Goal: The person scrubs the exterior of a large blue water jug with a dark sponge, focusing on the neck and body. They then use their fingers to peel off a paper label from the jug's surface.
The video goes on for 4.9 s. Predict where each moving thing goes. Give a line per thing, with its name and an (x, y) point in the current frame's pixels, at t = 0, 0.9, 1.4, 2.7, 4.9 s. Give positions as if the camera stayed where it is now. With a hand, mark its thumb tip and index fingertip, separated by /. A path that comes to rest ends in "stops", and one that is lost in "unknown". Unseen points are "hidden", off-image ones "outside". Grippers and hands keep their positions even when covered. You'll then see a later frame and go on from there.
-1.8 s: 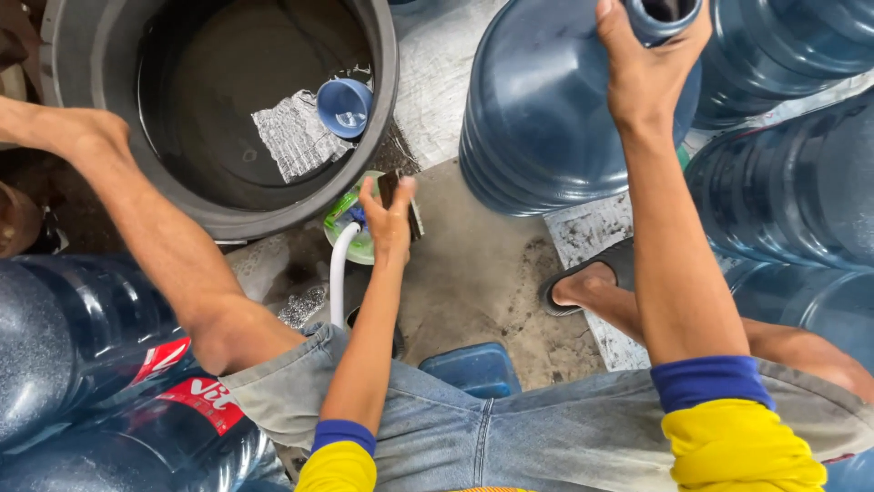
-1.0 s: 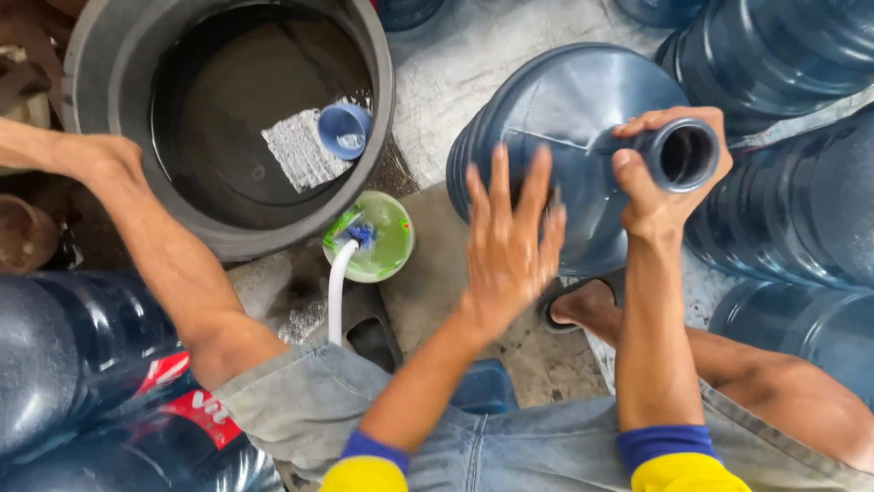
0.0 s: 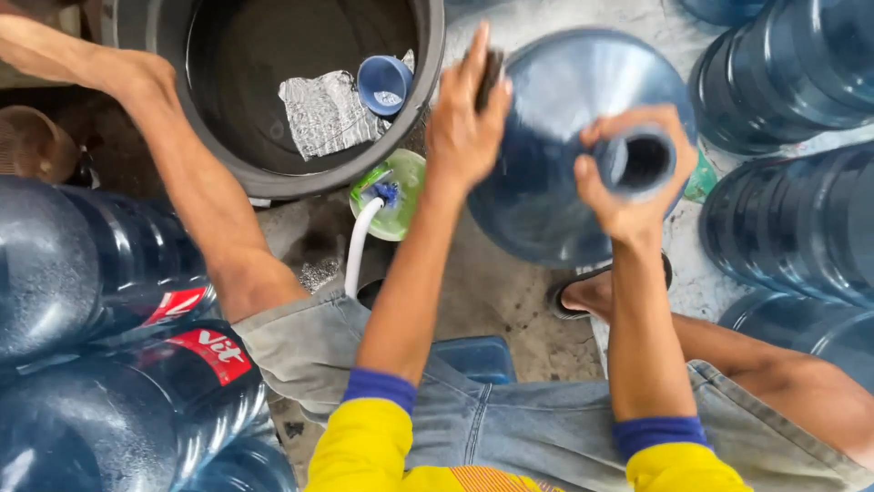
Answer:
large blue water jug with Club label: (580, 144) (584, 153) (570, 152) (579, 95) (570, 108)
dark scrubbing sponge: (489, 79) (513, 155) (504, 122) (573, 188) (524, 100)
left hand: (508, 89)/(489, 33) (534, 159)/(495, 107) (526, 124)/(496, 65) (561, 198)/(562, 137) (530, 125)/(507, 74)
right hand: (584, 151)/(607, 132) (664, 150)/(699, 138) (631, 164)/(666, 142) (591, 29)/(638, 30) (609, 36)/outside

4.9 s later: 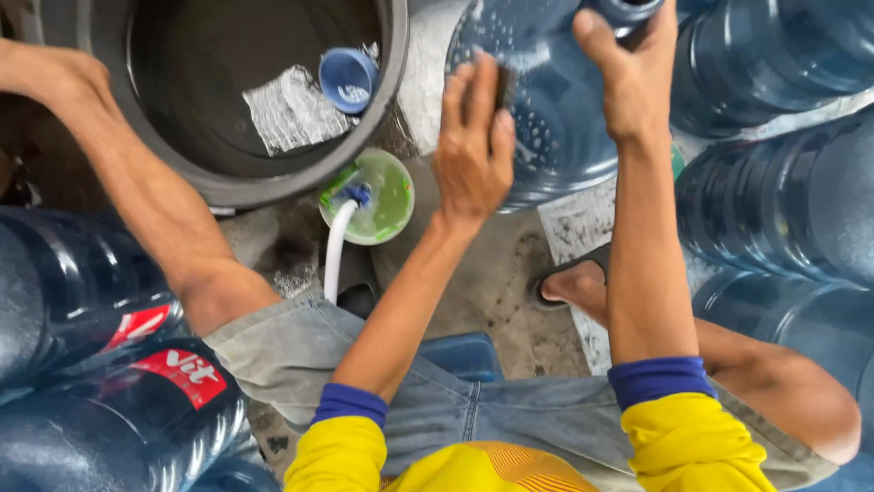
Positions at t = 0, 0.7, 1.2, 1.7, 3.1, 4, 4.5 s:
large blue water jug with Club label: (546, 96) (578, 66) (552, 99) (556, 102) (543, 106) (546, 96) (546, 104)
dark scrubbing sponge: (497, 89) (542, 144) (669, 91) (607, 166) (550, 216) (673, 63) (642, 124)
left hand: (504, 115)/(477, 62) (664, 25)/outside (640, 40)/(622, 28) (633, 37)/(608, 20) (633, 56)/(602, 31) (626, 77)/(611, 24) (626, 76)/(606, 32)
right hand: (584, 17)/outside (501, 184)/(571, 96) (600, 119)/(680, 64) (561, 194)/(645, 131) (521, 226)/(625, 191) (629, 98)/(685, 47) (586, 163)/(662, 94)

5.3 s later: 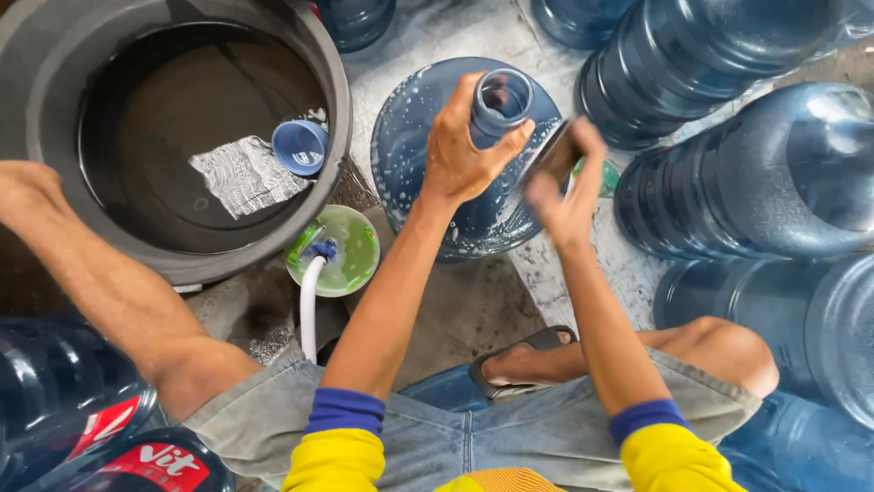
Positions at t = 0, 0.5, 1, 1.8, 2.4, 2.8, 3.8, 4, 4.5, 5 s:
dark scrubbing sponge: (550, 159) (565, 98) (551, 66) (531, 168) (523, 195) (532, 172) (545, 152) (559, 152) (548, 175) (539, 190)
left hand: (533, 130)/(507, 100) (529, 135)/(499, 102) (527, 133)/(491, 93) (526, 122)/(488, 83) (532, 131)/(495, 81) (537, 131)/(498, 83) (522, 132)/(487, 93) (521, 132)/(488, 97) (525, 129)/(494, 99) (524, 129)/(488, 95)
right hand: (524, 192)/(574, 129) (554, 101)/(571, 67) (535, 84)/(546, 47) (518, 174)/(550, 109) (513, 195)/(546, 129) (515, 195)/(556, 130) (508, 182)/(549, 120) (517, 189)/(554, 124) (505, 206)/(551, 141) (503, 220)/(548, 153)

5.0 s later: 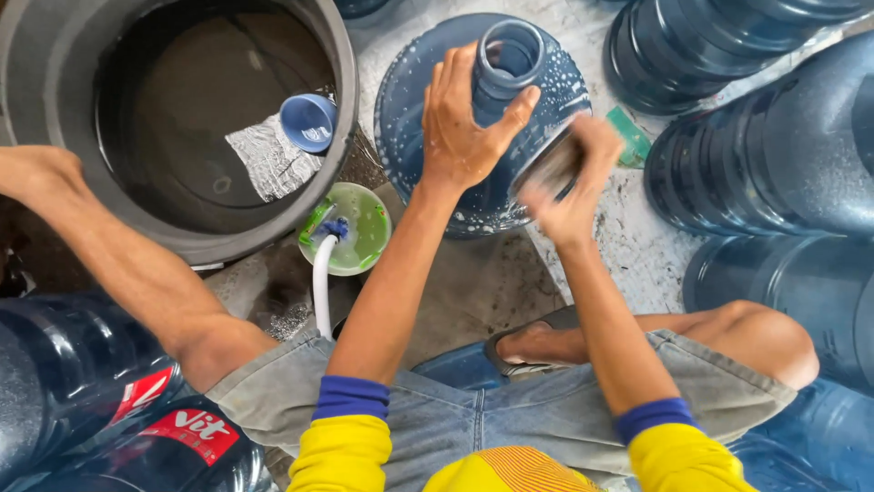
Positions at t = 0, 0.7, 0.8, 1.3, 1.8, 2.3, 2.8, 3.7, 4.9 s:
large blue water jug with Club label: (482, 123) (485, 131) (482, 129) (486, 121) (482, 138) (482, 138) (481, 139) (567, 169) (573, 140)
dark scrubbing sponge: (550, 164) (529, 206) (596, 119) (564, 46) (512, 25) (485, 32) (453, 41) (524, 127) (500, 193)
left hand: (533, 97)/(494, 58) (532, 95)/(494, 63) (531, 105)/(499, 76) (512, 106)/(495, 57) (443, 92)/(444, 44) (477, 12)/outside (470, 58)/(458, 22) (543, 148)/(514, 93) (517, 207)/(487, 170)
right hand: (510, 198)/(561, 122) (521, 211)/(567, 135) (547, 168)/(593, 102) (555, 61)/(576, 16) (498, 19)/outside (496, 2)/outside (467, 96)/(500, 53) (709, 148)/(725, 123) (733, 93)/(744, 78)

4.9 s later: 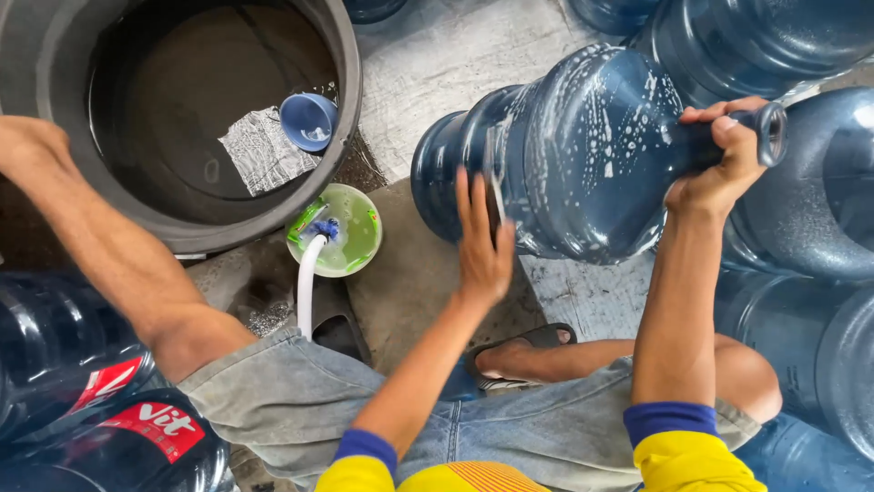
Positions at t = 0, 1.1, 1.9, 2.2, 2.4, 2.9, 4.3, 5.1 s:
large blue water jug with Club label: (567, 161) (560, 169) (557, 208) (563, 209) (556, 212) (541, 235) (560, 210) (555, 222)
dark scrubbing sponge: (493, 205) (507, 233) (491, 168) (485, 152) (507, 139) (470, 169) (470, 151) (481, 129)
left hand: (508, 220)/(482, 182) (512, 242)/(491, 203) (490, 182)/(486, 143) (487, 163)/(481, 126) (496, 158)/(499, 124) (466, 179)/(469, 140) (485, 166)/(490, 147) (499, 128)/(502, 125)
right hand: (718, 131)/(728, 119) (693, 143)/(706, 126) (710, 214)/(718, 183) (705, 219)/(709, 188) (691, 233)/(696, 201) (676, 248)/(679, 199) (718, 233)/(736, 212) (693, 246)/(701, 216)

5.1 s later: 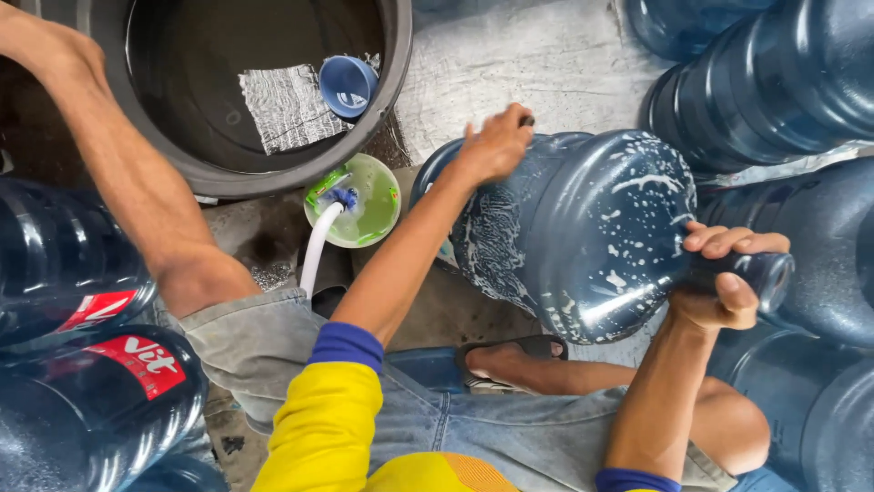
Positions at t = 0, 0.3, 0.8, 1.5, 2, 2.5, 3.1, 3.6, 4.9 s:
large blue water jug with Club label: (580, 230) (586, 218) (579, 218) (575, 235) (561, 220) (551, 219) (538, 209) (543, 188) (546, 193)
dark scrubbing sponge: (524, 123) (527, 130) (525, 258) (512, 240) (462, 167) (477, 190) (370, 208) (381, 200) hidden
left hand: (544, 125)/(545, 122) (542, 148)/(543, 128) (541, 266)/(532, 225) (530, 240)/(512, 190) (467, 144)/(475, 125) (489, 201)/(488, 156) (383, 209)/(365, 200) (388, 213)/(379, 204) (521, 204)/(533, 169)
right hand: (722, 277)/(737, 248) (757, 253)/(768, 228) (748, 221)/(784, 215) (742, 238)/(767, 212) (754, 199)/(754, 193) (675, 208)/(696, 218) (589, 182)/(609, 163) (502, 203)/(557, 139) (558, 186)/(558, 159)

